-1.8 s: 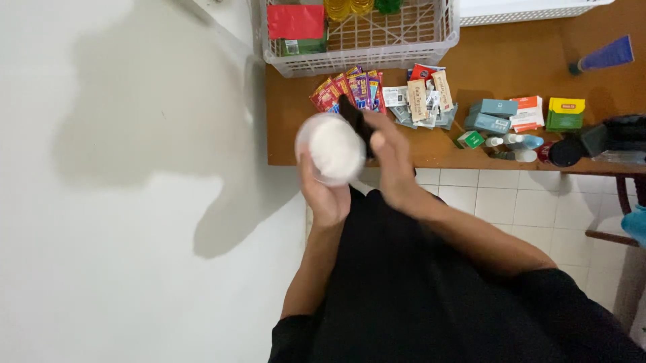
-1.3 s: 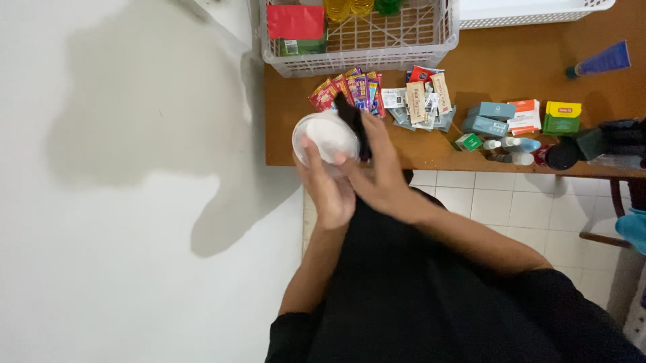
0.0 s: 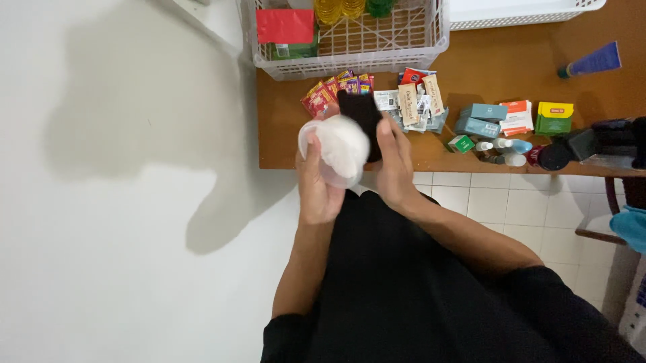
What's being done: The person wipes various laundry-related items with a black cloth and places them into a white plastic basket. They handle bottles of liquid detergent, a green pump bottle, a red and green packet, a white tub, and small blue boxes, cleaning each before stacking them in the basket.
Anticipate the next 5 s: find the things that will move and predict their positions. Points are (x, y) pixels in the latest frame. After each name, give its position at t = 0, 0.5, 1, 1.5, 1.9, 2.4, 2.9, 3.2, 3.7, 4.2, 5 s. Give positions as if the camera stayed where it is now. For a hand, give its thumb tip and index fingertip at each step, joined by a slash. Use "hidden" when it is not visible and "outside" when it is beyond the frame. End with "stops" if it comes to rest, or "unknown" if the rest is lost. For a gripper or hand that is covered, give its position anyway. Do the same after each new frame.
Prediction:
clear round tub of white powder: (334, 150) (342, 151) (330, 144) (343, 154) (340, 132) (328, 137) (340, 149) (331, 139) (309, 157) (306, 170) (271, 175)
black cloth: (361, 117) (348, 107) (357, 165) (368, 132) (373, 123) (360, 118) (375, 121) (312, 151) (324, 152) (338, 136) (302, 160)
left hand: (309, 137)/(322, 117) (321, 136)/(335, 120) (304, 134)/(319, 115) (315, 139)/(320, 130) (307, 131)/(328, 113) (301, 134)/(324, 116) (309, 136)/(332, 122) (291, 141)/(334, 128) (269, 149)/(305, 132) (270, 155)/(302, 143) (243, 180)/(262, 157)
right hand: (375, 135)/(368, 114) (375, 119)/(365, 110) (371, 135)/(360, 131) (354, 156)/(356, 115) (343, 160)/(368, 116) (354, 147)/(357, 113) (356, 127)/(367, 113) (332, 183)/(312, 153) (325, 179)/(308, 160) (326, 142)/(320, 130) (276, 186)/(290, 143)

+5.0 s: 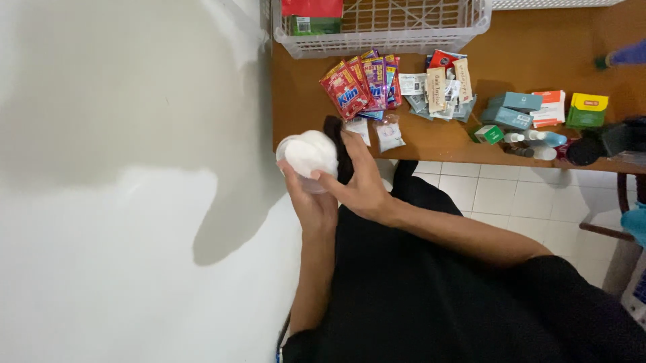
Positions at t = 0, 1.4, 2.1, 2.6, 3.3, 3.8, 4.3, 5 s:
clear round tub of white powder: (308, 160) (298, 163) (278, 154) (363, 39) outside (367, 3) stops
black cloth: (338, 146) (322, 150) (310, 117) (314, 121) stops
left hand: (277, 165)/(297, 140) (275, 163)/(279, 162) (254, 153)/(265, 151) (328, 34)/(337, 34) (386, 0)/outside (385, 11)/(368, 17) (378, 11)/outside (460, 112)/(459, 103)
right hand: (316, 173)/(334, 126) (316, 149)/(316, 132) (307, 127)/(308, 114) (388, 43)/(385, 39) (388, 2)/(391, 3) (384, 16)/(380, 12) outside (505, 112)/(509, 98)

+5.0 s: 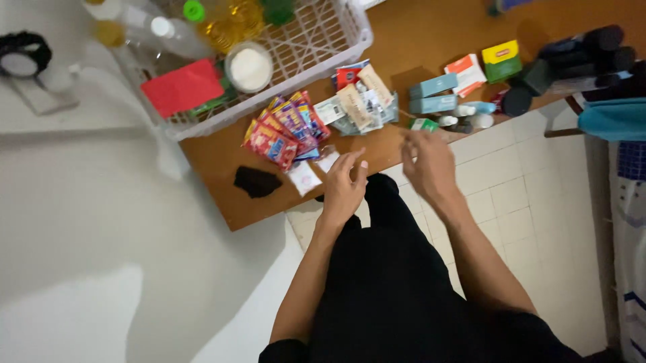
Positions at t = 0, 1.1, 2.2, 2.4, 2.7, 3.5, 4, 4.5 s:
black cloth: (257, 182) (257, 182) (249, 176) (244, 203) (221, 247) (246, 269) (262, 235) (258, 255)
small light blue box: (435, 86) (414, 84) (248, 254) (238, 250) (243, 254) (247, 229) (266, 270) (251, 267)
left hand: (364, 162)/(362, 150) (391, 100)/(388, 73) (229, 261)/(231, 257) (214, 260)/(219, 249) (208, 262)/(222, 237) (219, 265)/(232, 228) (260, 283)/(249, 261) (244, 283)/(228, 261)
right hand: (404, 147)/(403, 133) (433, 90)/(435, 62) (259, 191)/(249, 183) (242, 224)/(231, 215) (231, 271)/(210, 267) (272, 302)/(238, 295) (289, 259)/(259, 257) (255, 287)/(225, 275)

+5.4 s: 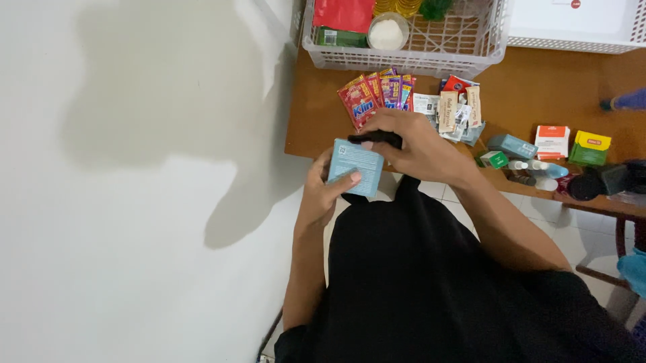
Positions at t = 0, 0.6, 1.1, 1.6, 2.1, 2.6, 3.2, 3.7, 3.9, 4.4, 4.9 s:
black cloth: (376, 138) (379, 142) (383, 145) (390, 147) (365, 148) (353, 149) (364, 171) (396, 157) (407, 130) (352, 154) (369, 150)
small light blue box: (355, 167) (344, 154) (353, 164) (352, 152) (349, 154) (348, 164) (342, 161) (360, 160) (357, 156) (347, 169) (372, 182)
left hand: (359, 179)/(353, 153) (349, 158)/(319, 139) (358, 159)/(338, 136) (345, 155)/(324, 139) (341, 147)/(351, 137) (331, 140)/(364, 132) (325, 139)/(356, 131) (329, 149)/(361, 134) (343, 147)/(352, 145) (321, 148)/(349, 134) (339, 145)/(368, 148)
right hand: (366, 148)/(360, 132) (362, 145)/(371, 129) (362, 143)/(372, 134) (371, 147)/(382, 141) (372, 155)/(363, 133) (358, 159)/(353, 134) (344, 200)/(348, 140) (371, 179)/(374, 152) (385, 133)/(391, 123) (360, 173)/(349, 129) (355, 156)/(361, 146)

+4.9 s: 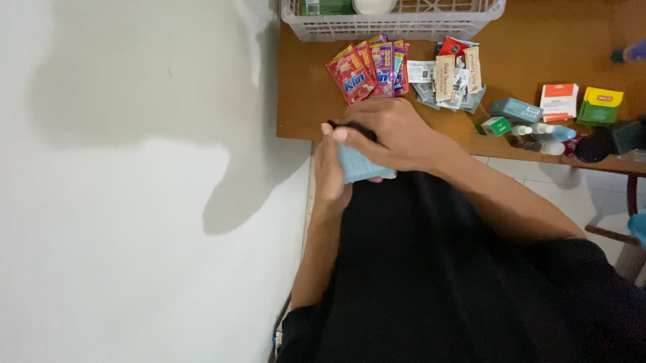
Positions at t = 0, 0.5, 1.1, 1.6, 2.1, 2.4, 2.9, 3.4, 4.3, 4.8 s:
black cloth: (355, 130) (367, 128) (378, 106) (370, 119) (340, 137) (359, 104) (341, 94) (345, 107) (313, 110) (319, 115)
small light blue box: (363, 162) (336, 138) (348, 125) (340, 135) (326, 132) (338, 125) (339, 129) (325, 143) (292, 146) (389, 56)
left hand: (325, 127)/(356, 128) (291, 141)/(321, 123) (339, 131)/(313, 105) (327, 129)/(334, 118) (318, 129)/(320, 127) (325, 131)/(320, 128) (322, 129)/(318, 112) (306, 138)/(296, 131) (273, 135)/(271, 128) (376, 26)/(370, 15)
right hand: (341, 137)/(347, 127) (353, 129)/(357, 111) (361, 115)/(369, 88) (359, 119)/(369, 111) (335, 147)/(329, 118) (353, 120)/(367, 72) (361, 104)/(348, 116) (338, 119)/(338, 102) (315, 129)/(306, 107) (407, 58)/(414, 42)

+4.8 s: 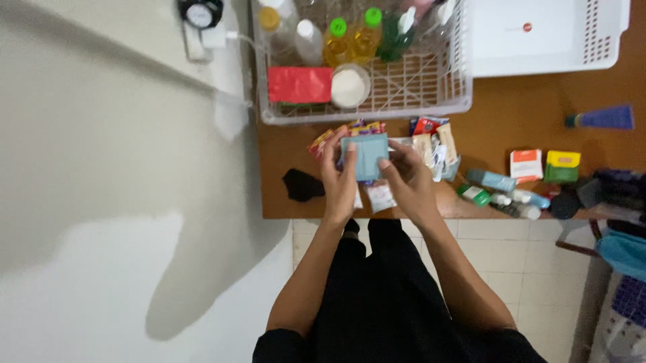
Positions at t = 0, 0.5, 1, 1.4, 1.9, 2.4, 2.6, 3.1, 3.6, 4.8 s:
small light blue box: (364, 157) (402, 74) (388, 74) (388, 76) (386, 70) (389, 79) stops
small light blue box: (492, 180) (492, 180) (492, 180) (492, 180) (492, 180) (492, 180) (492, 180) (492, 180) (490, 175) (286, 249)
left hand: (349, 145)/(343, 129) (408, 90)/(397, 80) (397, 100)/(389, 91) (400, 95)/(388, 88) (402, 90)/(392, 90) (410, 168)/(407, 156) (408, 217)/(408, 205) (457, 200)/(456, 187) (475, 186)/(473, 173) (281, 249)/(277, 240)
right hand: (381, 163)/(386, 143) (412, 81)/(421, 68) (402, 81)/(402, 72) (401, 86)/(403, 74) (405, 77)/(403, 66) (427, 183)/(425, 170) (424, 232)/(425, 223) (519, 189)/(518, 177) (503, 183)/(503, 171) (305, 207)/(296, 187)

